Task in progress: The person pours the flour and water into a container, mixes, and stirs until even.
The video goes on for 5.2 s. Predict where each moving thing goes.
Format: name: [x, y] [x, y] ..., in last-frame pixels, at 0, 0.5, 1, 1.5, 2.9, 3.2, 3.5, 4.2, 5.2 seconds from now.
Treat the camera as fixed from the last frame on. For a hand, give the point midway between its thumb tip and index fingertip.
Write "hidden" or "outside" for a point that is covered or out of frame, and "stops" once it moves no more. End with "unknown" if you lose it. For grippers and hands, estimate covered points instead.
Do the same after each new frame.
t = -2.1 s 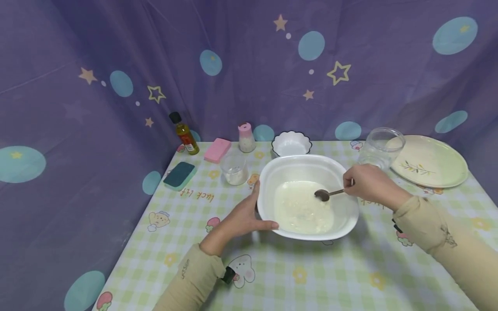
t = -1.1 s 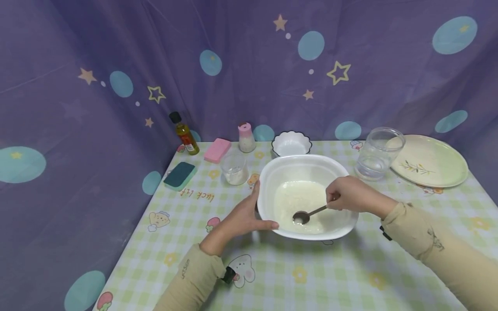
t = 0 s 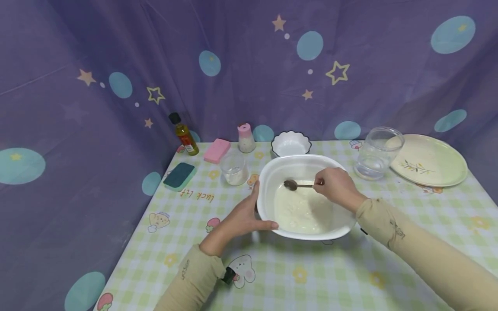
brown long-handled spoon: [302, 186] [323, 182] [333, 200] [321, 214] [318, 184] [329, 185] [335, 192] [319, 213] [302, 192]
right hand: [312, 187] [330, 182] [343, 193] [332, 206] [329, 185] [339, 184] [344, 190] [333, 206] [314, 193]

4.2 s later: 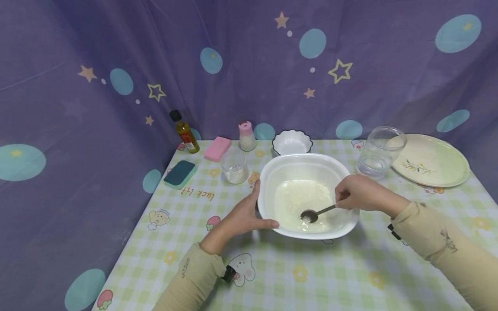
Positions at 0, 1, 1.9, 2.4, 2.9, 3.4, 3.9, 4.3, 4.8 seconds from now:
brown long-handled spoon: [320, 213] [303, 191] [332, 186] [335, 209] [319, 217] [301, 210] [302, 196] [310, 190] [323, 193]
right hand: [335, 206] [315, 192] [344, 185] [349, 201] [334, 209] [316, 206] [315, 196] [321, 191] [335, 193]

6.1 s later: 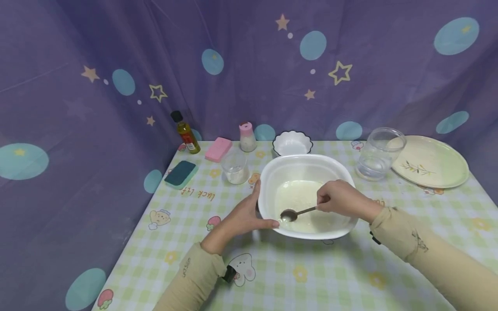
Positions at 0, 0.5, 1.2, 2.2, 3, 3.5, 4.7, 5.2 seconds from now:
brown long-handled spoon: [300, 213] [301, 195] [324, 197] [305, 216] [307, 186] [323, 180] [328, 211] [314, 215]
right hand: [315, 208] [314, 196] [335, 195] [319, 210] [318, 188] [332, 180] [340, 203] [327, 209]

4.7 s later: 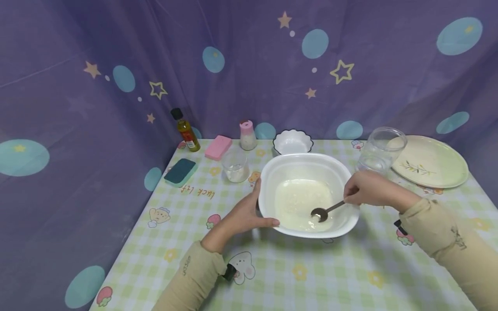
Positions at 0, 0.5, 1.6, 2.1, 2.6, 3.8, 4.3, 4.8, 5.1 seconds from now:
brown long-handled spoon: [329, 210] [315, 214] [301, 201] [309, 188] [320, 187] [333, 211] [315, 216] [304, 203] [307, 198]
right hand: [341, 202] [328, 208] [313, 198] [319, 187] [329, 185] [341, 201] [325, 207] [316, 200] [318, 195]

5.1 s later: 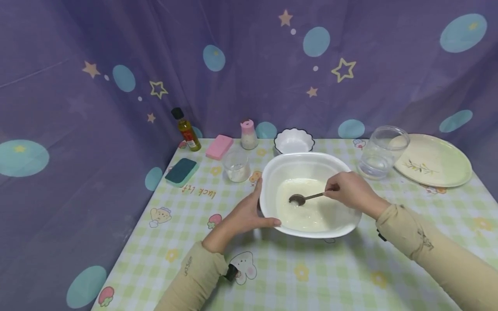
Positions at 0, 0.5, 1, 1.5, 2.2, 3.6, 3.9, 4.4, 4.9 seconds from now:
brown long-handled spoon: [308, 198] [303, 192] [324, 184] [334, 199] [309, 214] [334, 182] [340, 192] [323, 211] [303, 206]
right hand: [320, 195] [315, 192] [332, 185] [344, 195] [321, 208] [342, 180] [346, 187] [336, 202] [316, 201]

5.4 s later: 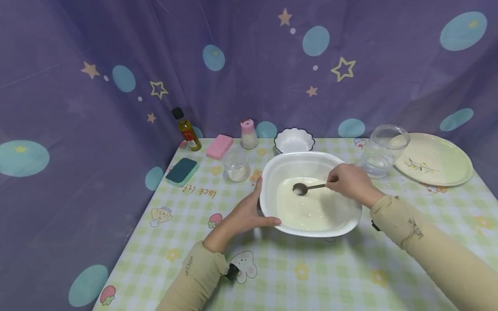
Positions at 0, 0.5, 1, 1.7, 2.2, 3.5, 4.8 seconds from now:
brown long-handled spoon: [310, 187] [328, 190] [327, 207] [301, 206] [299, 194] [313, 207] [329, 187]
right hand: [322, 187] [337, 187] [338, 199] [313, 201] [311, 193] [324, 203] [338, 185]

